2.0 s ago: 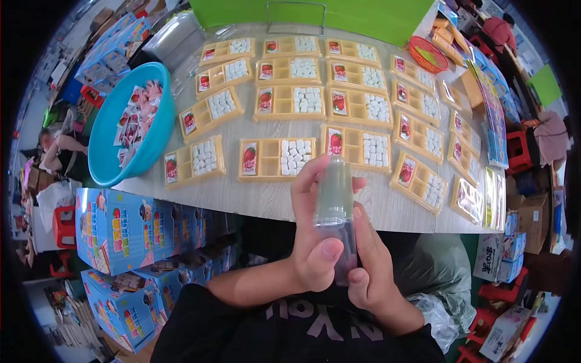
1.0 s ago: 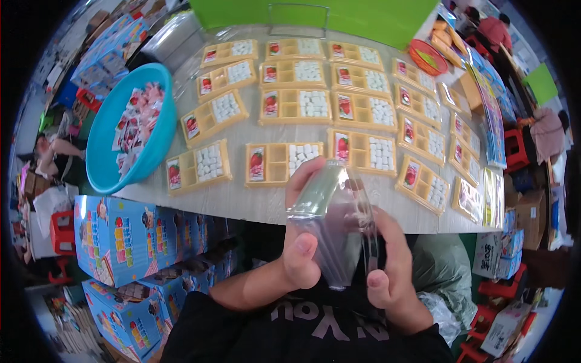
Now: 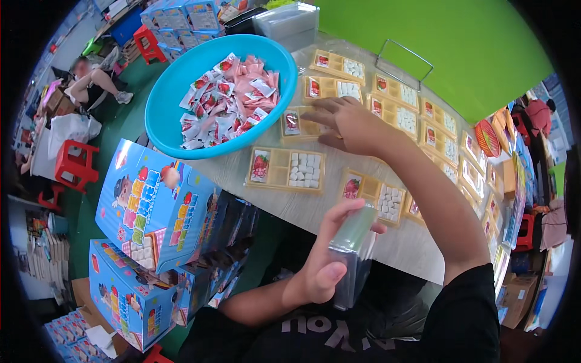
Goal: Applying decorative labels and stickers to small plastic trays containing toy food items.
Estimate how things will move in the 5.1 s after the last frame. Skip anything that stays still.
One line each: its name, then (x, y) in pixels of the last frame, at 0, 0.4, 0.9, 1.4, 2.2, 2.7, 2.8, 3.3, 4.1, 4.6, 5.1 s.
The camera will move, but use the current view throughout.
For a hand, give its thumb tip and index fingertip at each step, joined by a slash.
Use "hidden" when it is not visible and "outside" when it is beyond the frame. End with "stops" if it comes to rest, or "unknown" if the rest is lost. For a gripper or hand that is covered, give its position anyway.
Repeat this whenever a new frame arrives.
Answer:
stack of clear plastic lids: (352, 254) (348, 250) (399, 262) (410, 269) (405, 270) (403, 261) (394, 260) (397, 268) (411, 260) (391, 269) (413, 261)
clear plastic lid: (310, 124) (324, 132) stops
clear plastic lid: hidden hidden hidden hidden hidden (433, 262) (444, 251) (385, 135) (328, 98) (334, 92) (334, 92)
left hand: (339, 264)/(355, 197) (339, 258)/(336, 185) (399, 283)/(390, 203) (413, 280)/(401, 209) (412, 286)/(415, 226) (406, 270)/(410, 210) (396, 272)/(402, 210) (398, 276)/(413, 232) (413, 267)/(424, 241) (404, 251)/(416, 234) (414, 299)/(419, 222)
right hand: (324, 140)/(306, 116) (374, 164)/(370, 123) (392, 301)/(412, 240) (408, 301)/(422, 252) (405, 304)/(416, 254) (433, 288)/(431, 238) (432, 278)/(441, 234) (386, 165)/(387, 123) (330, 111)/(322, 89) (436, 210)/(429, 184) (396, 299)/(424, 247)

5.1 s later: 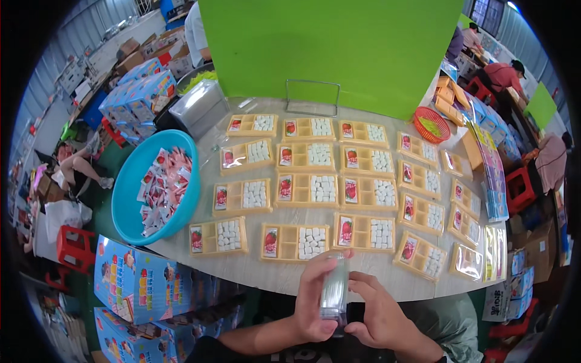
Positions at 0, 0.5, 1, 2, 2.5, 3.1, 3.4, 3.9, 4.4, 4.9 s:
stack of clear plastic lids: (334, 295) (316, 284) (304, 285) (353, 273) (348, 277) (335, 288) (340, 299) (366, 303) (427, 293) (501, 266)
clear plastic lid: hidden hidden (326, 294) (258, 125) stops
left hand: (334, 333)/(329, 257) (322, 324)/(295, 247) (300, 316)/(288, 241) (341, 307)/(362, 253) (342, 301)/(360, 251) (337, 284)/(348, 246) (334, 289)/(337, 252) (366, 324)/(341, 252) (401, 328)/(404, 268) (380, 305)/(390, 291)
right hand: (335, 332)/(348, 278) (319, 328)/(332, 269) (321, 324)/(330, 260) (257, 135)/(256, 113) (260, 136)/(260, 118) (297, 149)/(297, 145) (393, 269)/(381, 247) (369, 343)/(386, 300) (417, 329)/(440, 294) (490, 286)/(506, 272)

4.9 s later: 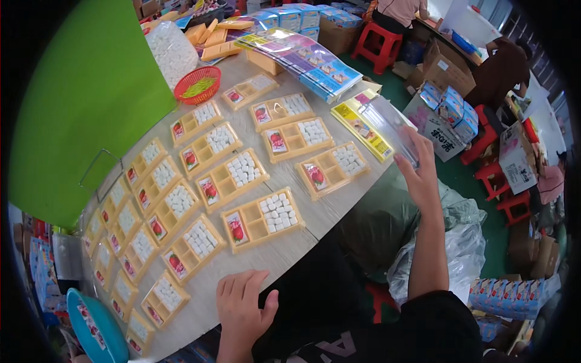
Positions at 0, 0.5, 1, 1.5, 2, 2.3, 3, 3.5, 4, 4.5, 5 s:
stack of clear plastic lids: (390, 129) (377, 123) (374, 116) stops
yellow tray of toy marshmallows: (332, 170) (332, 170) (332, 170) (330, 170) (326, 185) stops
yellow sticker backing sheet: (370, 124) (370, 124) (370, 124) (370, 124) (370, 124) (370, 124) (358, 118) (377, 127) (452, 184) (421, 220) (347, 294)
pink label sticker: (385, 118) (385, 118) (385, 118) (385, 118) (385, 118) (385, 118) (385, 118) (400, 124) (466, 181) (450, 217) (355, 288)
left hand: (272, 291)/(264, 274) (285, 295)/(274, 277) (285, 296)/(276, 277) (278, 291)/(271, 276) (265, 267)/(252, 242) (267, 261)/(252, 232) (352, 238)/(360, 205) (377, 144)/(381, 120) (374, 140)/(375, 114) (397, 212)/(398, 193) (339, 288)/(330, 283)
right hand: (396, 159)/(404, 129) (384, 149)/(399, 123) (384, 137)/(393, 116) (343, 192)/(335, 176) (333, 212)/(329, 196) (386, 190)/(391, 175) (390, 125)/(400, 116) (402, 132)/(408, 130) (473, 198)/(472, 197) (448, 235)/(452, 220) (373, 280)/(379, 260)

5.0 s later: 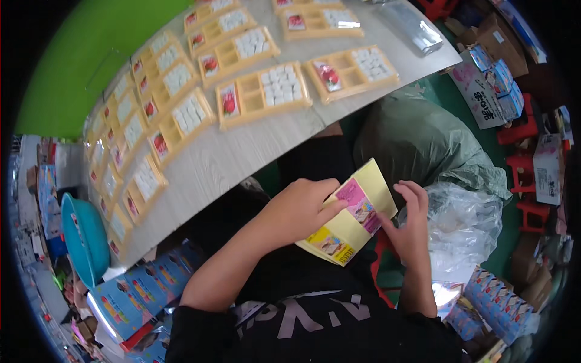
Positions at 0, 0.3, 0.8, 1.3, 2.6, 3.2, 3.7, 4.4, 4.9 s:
yellow sticker backing sheet: (350, 214) (335, 214) (329, 210) (331, 212) (329, 192) stops
pink label sticker: (360, 206) (336, 199) (308, 201) (309, 198) (384, 264) (389, 221) (377, 225) (356, 152) (366, 67)
left hand: (342, 204)/(333, 197) (333, 206)/(330, 200) (319, 214)/(317, 208) (318, 215)/(316, 209) (336, 230)/(336, 188) (348, 239)/(367, 213) (365, 226)/(367, 215) (345, 109)/(332, 113) (334, 38)/(324, 44)
right hand: (383, 210)/(396, 185) (338, 209)/(340, 190) (324, 201)/(325, 193) (333, 198)/(327, 192) (468, 203)/(458, 199) (433, 191)/(430, 190) (405, 193)/(403, 198) (374, 203)/(393, 190) (377, 151)/(374, 138)

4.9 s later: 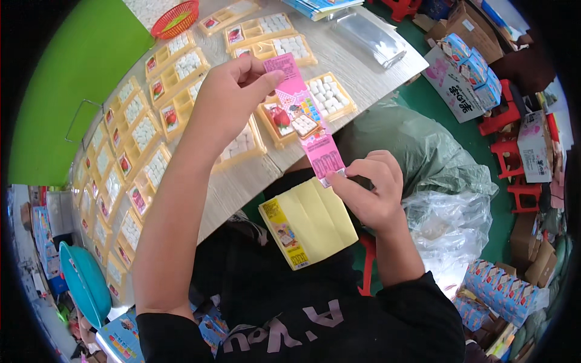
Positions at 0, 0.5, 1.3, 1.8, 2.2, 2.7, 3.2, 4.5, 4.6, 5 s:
yellow tray of toy marshmallows: (306, 109) (306, 109) (306, 109) (306, 109) (317, 130) (333, 111) (297, 250) (262, 285) (264, 285) (269, 283)
pink label sticker: (304, 119) (300, 111) (300, 117) (308, 125) (314, 132) (336, 116) (301, 241) (257, 290) (259, 290) (263, 287)
left hand: (281, 77)/(274, 83) (272, 82)/(255, 83) (277, 89)/(265, 85) (291, 98)/(280, 89) (301, 107)/(290, 94) (299, 116)/(283, 82) (299, 254)/(269, 199) (260, 285)/(231, 248) (261, 283)/(232, 249) (262, 277)/(234, 243)
right hand: (340, 185)/(332, 176) (333, 167)/(321, 158) (330, 171)/(319, 160) (345, 151)/(352, 129) (340, 154)/(342, 121) (360, 143)/(373, 114) (335, 262)/(341, 241) (260, 282)/(258, 268) (261, 284)/(258, 270) (265, 279)/(259, 270)

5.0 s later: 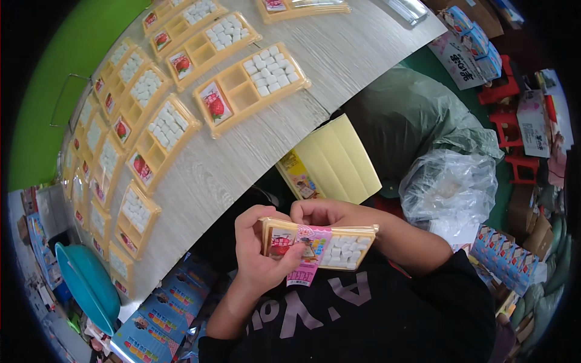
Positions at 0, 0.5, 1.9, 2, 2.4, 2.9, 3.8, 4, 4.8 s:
yellow tray of toy marshmallows: (318, 246) (306, 215) (319, 218) (319, 216) (317, 214) (376, 155) (388, 25) stops
yellow sticker backing sheet: (330, 165) (330, 165) (330, 165) (330, 165) (330, 165) (326, 178) (336, 171) stops
pink label sticker: (310, 252) (300, 222) (304, 220) (304, 218) (306, 215) (374, 155) (385, 21) stops
left hand: (300, 242)/(269, 205) (283, 213)/(265, 185) (295, 216)/(284, 188) (296, 216)/(285, 188) (296, 213)/(288, 186) (299, 217)/(289, 175) (295, 170)/(299, 164) (294, 161)/(300, 155) (303, 219)/(304, 221)
right hand: (312, 242)/(299, 234) (316, 241)/(306, 232) (315, 223)/(316, 205) (325, 211)/(328, 199) (344, 225)/(341, 189) (384, 182)/(384, 137) (338, 205)/(332, 194) (331, 227)/(322, 212) (317, 219)/(314, 201)

